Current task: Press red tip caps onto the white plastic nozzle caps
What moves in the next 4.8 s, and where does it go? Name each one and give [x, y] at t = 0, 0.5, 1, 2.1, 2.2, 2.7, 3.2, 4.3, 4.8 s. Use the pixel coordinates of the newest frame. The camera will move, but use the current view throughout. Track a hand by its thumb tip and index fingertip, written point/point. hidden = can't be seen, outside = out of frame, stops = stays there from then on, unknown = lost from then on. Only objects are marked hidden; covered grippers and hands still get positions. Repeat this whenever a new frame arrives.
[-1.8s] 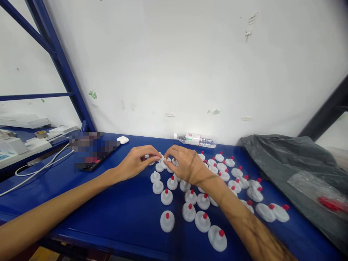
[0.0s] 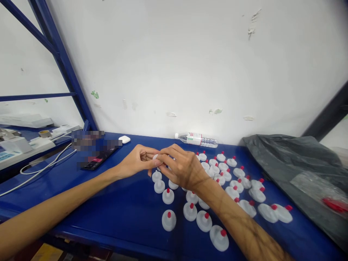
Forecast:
white plastic nozzle cap: [156, 158] [167, 171] [166, 172] [167, 174] stops
white plastic nozzle cap: [157, 176] [157, 176] [157, 176] [157, 174] [157, 174] [165, 152] [165, 155] [166, 154] [157, 161]
left hand: [165, 163]/[167, 161] [143, 163]/[139, 163] [130, 171]/[130, 167] [160, 172]/[159, 173] [160, 171]/[159, 171] [161, 154]/[158, 152] [157, 159]/[160, 154] [159, 152]/[161, 150] [159, 164]/[164, 161]
right hand: [159, 161]/[158, 161] [164, 165]/[169, 167] [167, 166]/[172, 170] [163, 164]/[168, 166] [163, 164]/[168, 166] [164, 157]/[164, 147] [166, 159]/[163, 149] [164, 160]/[163, 149] [155, 166]/[154, 156]

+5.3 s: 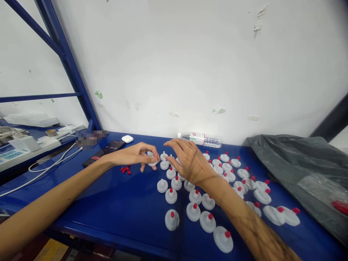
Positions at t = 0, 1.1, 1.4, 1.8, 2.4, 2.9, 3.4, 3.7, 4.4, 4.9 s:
white plastic nozzle cap: [153, 160] [153, 174] stops
white plastic nozzle cap: [162, 186] [161, 183] [163, 172] [169, 160] [167, 158] [159, 157] [158, 159] [158, 160] [163, 173] [163, 182]
red tip cap: [155, 155] [153, 168] stops
red tip cap: hidden hidden [157, 152] [162, 155] [163, 157] hidden hidden hidden [163, 164] [163, 176]
left hand: [159, 163]/[158, 162] [149, 161]/[146, 159] [158, 152]/[158, 153] [161, 156]/[163, 157] [165, 162]/[164, 147] [164, 165]/[170, 157] [165, 168]/[169, 159] [165, 168]/[167, 160] [140, 166]/[139, 164] [136, 173]/[133, 169]
right hand: [167, 157]/[164, 147] [160, 180]/[163, 176] [162, 169]/[162, 169] [164, 160]/[165, 159] [165, 157]/[162, 157] [161, 160]/[158, 162] [162, 162]/[157, 163] [162, 161]/[157, 164] [160, 167]/[164, 168] [157, 170]/[163, 171]

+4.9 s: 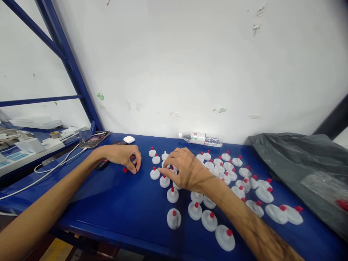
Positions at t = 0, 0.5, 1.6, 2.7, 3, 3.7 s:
white plastic nozzle cap: hidden hidden [171, 157] [165, 164] [169, 151] [174, 156]
red tip cap: hidden [157, 149] [165, 155] [168, 150] [169, 148] [176, 150]
left hand: [138, 173]/[135, 169] [158, 150]/[156, 151] [165, 156]/[166, 154] [166, 159]/[166, 161] [159, 143]/[158, 149] [135, 170]/[132, 167]
right hand: [159, 170]/[164, 171] [171, 160]/[167, 161] [167, 160]/[168, 159] [165, 157]/[156, 157] [170, 150]/[168, 151] [170, 152]/[174, 152]

